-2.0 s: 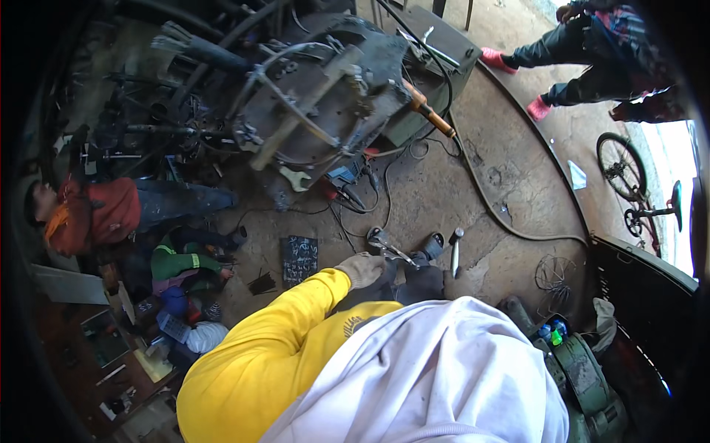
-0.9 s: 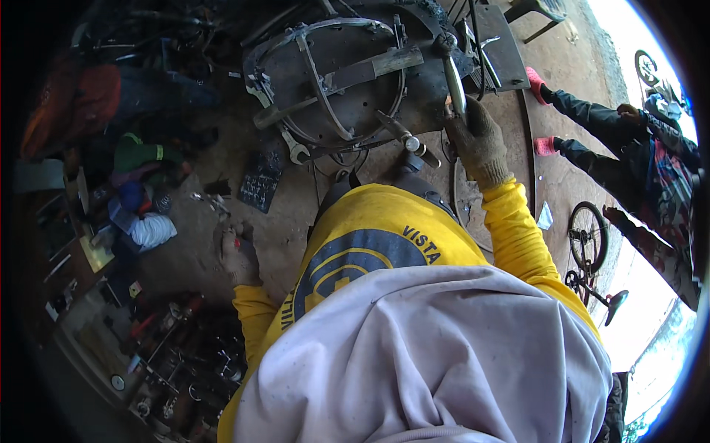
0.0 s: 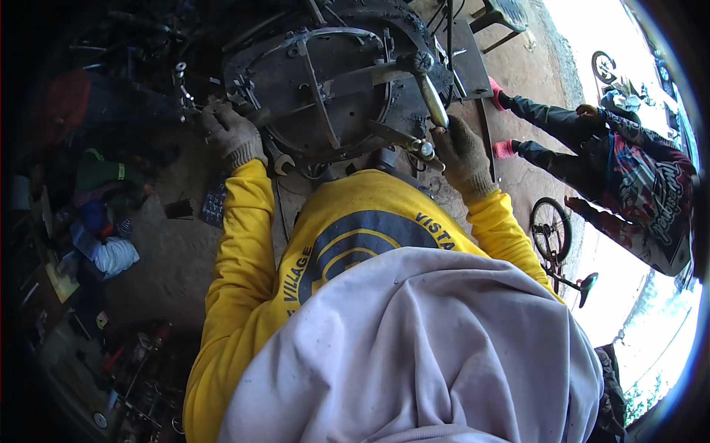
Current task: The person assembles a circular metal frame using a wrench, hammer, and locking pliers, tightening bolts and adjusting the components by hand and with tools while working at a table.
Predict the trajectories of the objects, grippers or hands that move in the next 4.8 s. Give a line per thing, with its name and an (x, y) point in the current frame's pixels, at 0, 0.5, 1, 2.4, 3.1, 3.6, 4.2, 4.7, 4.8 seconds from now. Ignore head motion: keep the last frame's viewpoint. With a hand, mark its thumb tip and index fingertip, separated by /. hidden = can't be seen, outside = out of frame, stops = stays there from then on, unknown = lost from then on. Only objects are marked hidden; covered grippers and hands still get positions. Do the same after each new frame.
metal-handled hammer: (429, 92) (469, 85) (449, 71) hidden hidden hidden hidden hidden hidden
silver locking pliers with red lever: (184, 94) (186, 100) (186, 98) (245, 143) (295, 149) (302, 159) (317, 168) (326, 185) (323, 193)
left hand: (222, 105)/(220, 101) (222, 107)/(217, 103) (218, 106)/(219, 98) (253, 171)/(228, 130) (281, 198)/(286, 152) (286, 174)/(299, 136) (230, 120)/(225, 107) (279, 90)/(273, 61) (277, 98)/(271, 67)
right hand: (438, 130)/(440, 122) (457, 121)/(457, 102) (455, 111)/(449, 116) (433, 48)/(419, 5) (291, 223)/(301, 166) (292, 223)/(297, 206) (329, 231)/(319, 212) (319, 233)/(315, 223) (317, 239)/(313, 230)

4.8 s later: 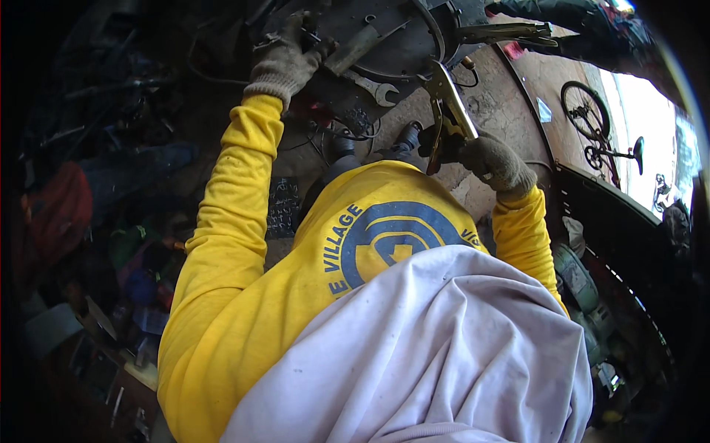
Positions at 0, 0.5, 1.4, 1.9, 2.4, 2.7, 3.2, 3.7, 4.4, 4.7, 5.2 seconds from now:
silver locking pliers with red lever: (448, 109) (442, 112) (438, 122) (428, 102) (386, 77) (383, 81) (403, 91) (493, 131) (467, 117) (465, 128) (452, 128)
left hand: (332, 46)/(307, 22) (339, 51)/(309, 30) (350, 51)/(315, 31) (351, 48)/(316, 30) (345, 51)/(312, 31) (349, 59)/(318, 37) (348, 54)/(319, 36) (350, 51)/(306, 24) (480, 129)/(461, 117) (476, 124)/(468, 128) (466, 148)/(460, 115)
right hand: (461, 159)/(454, 150) (448, 166)/(438, 127) (444, 177)/(431, 137) (438, 114)/(445, 91) (407, 94)/(416, 73) (407, 98)/(418, 79) (422, 107)/(423, 86) (474, 148)/(476, 144) (465, 167)/(454, 143) (465, 189)/(454, 163) (468, 159)/(449, 150)

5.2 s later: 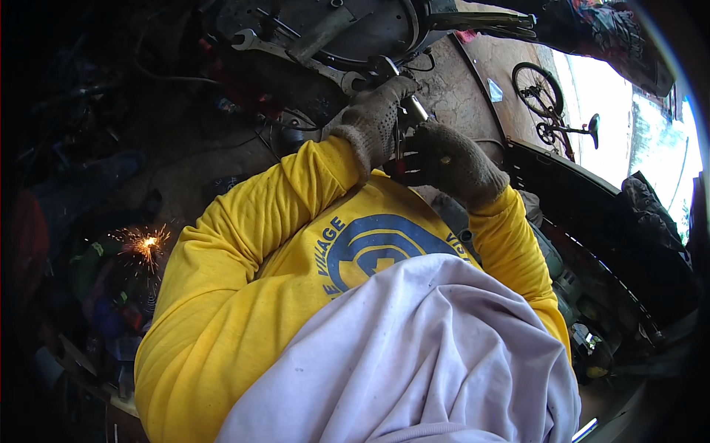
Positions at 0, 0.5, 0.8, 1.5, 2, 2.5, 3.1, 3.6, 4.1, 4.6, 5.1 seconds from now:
silver locking pliers with red lever: (407, 107) (408, 108) (407, 103) (404, 91) (407, 99) (389, 94) stops
left hand: (421, 128)/(414, 96) (407, 87)/(413, 98) (410, 78)/(417, 97) (402, 113)/(406, 91) (382, 94)/(392, 99) (318, 111)/(319, 94) (274, 88)/(258, 88) (268, 46)/(256, 51) (269, 47)/(259, 50) (237, 73)/(238, 60) (260, 60)/(237, 74)
right hand: (425, 139)/(404, 131) (423, 142)/(402, 124) (432, 111)/(403, 116) (413, 152)/(398, 139) (443, 120)/(418, 102) (470, 102)/(444, 101) (503, 11)/outside (490, 21)/(465, 14) outside outside outside

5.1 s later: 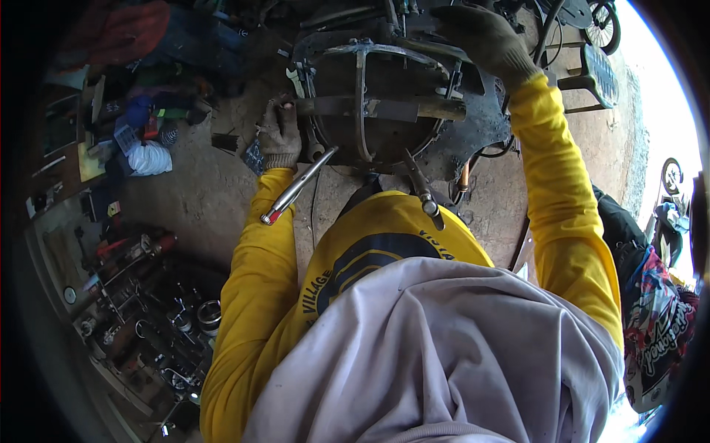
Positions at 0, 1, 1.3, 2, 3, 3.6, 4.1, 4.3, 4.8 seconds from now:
metal-handled hammer: (427, 48) hidden hidden hidden hidden (426, 50) (429, 40) (461, 8) (453, 16)
gray knit work glove with yellow cuff: hidden (318, 70) (259, 99) (234, 183) (209, 182) hidden hidden hidden hidden
left hand: (290, 102)/(286, 95) (94, 56)/(111, 24) (139, 80)/(146, 57) (142, 130)/(116, 140) (231, 186)/(213, 162) unknown
right hand: (447, 22)/(440, 9) (133, 100)/(161, 75) (109, 171)/(137, 109) (188, 216)/(218, 171) (292, 235)/(261, 185) (450, 64)/(446, 44) (463, 49)/(461, 37) (490, 30)/(488, 24) (470, 35)/(478, 33)

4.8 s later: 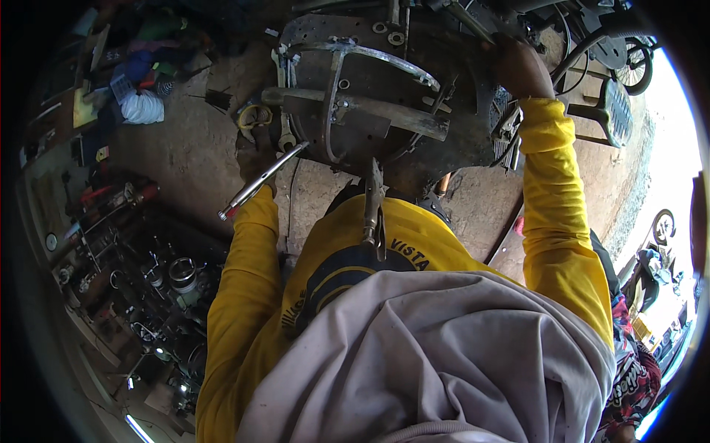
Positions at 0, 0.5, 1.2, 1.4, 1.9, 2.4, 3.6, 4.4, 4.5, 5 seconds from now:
metal-handled hammer: (468, 20) (463, 19) (455, 17) stops
metal washer: (396, 39) (395, 38) (363, 72) (349, 96) (347, 107) stops
small metal nut: (379, 28) (379, 28) (379, 28) (379, 28) (379, 28) (379, 28) (358, 39) (354, 65) (353, 69) (351, 85)
right hand: (482, 43)/(493, 42) (418, 29)/(418, 23) (364, 50)/(353, 56) (342, 78)/(331, 81) (349, 107)/(329, 101) (378, 2)/outside (370, 43)/(362, 40) (361, 9)/(352, 3) outside (352, 14)/(341, 8)

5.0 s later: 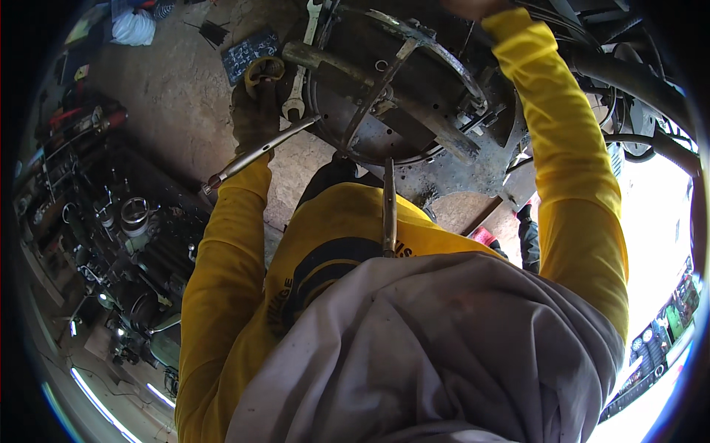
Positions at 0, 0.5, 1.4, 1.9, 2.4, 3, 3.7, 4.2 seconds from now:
small metal nut: (382, 65) (376, 84) (378, 93) stops
right hand: outside (387, 86)/(361, 63) (388, 103)/(360, 81) (387, 108)/(359, 85) (387, 103)/(365, 84) (386, 108)/(365, 85) (434, 8)/outside (546, 50)/(538, 33)

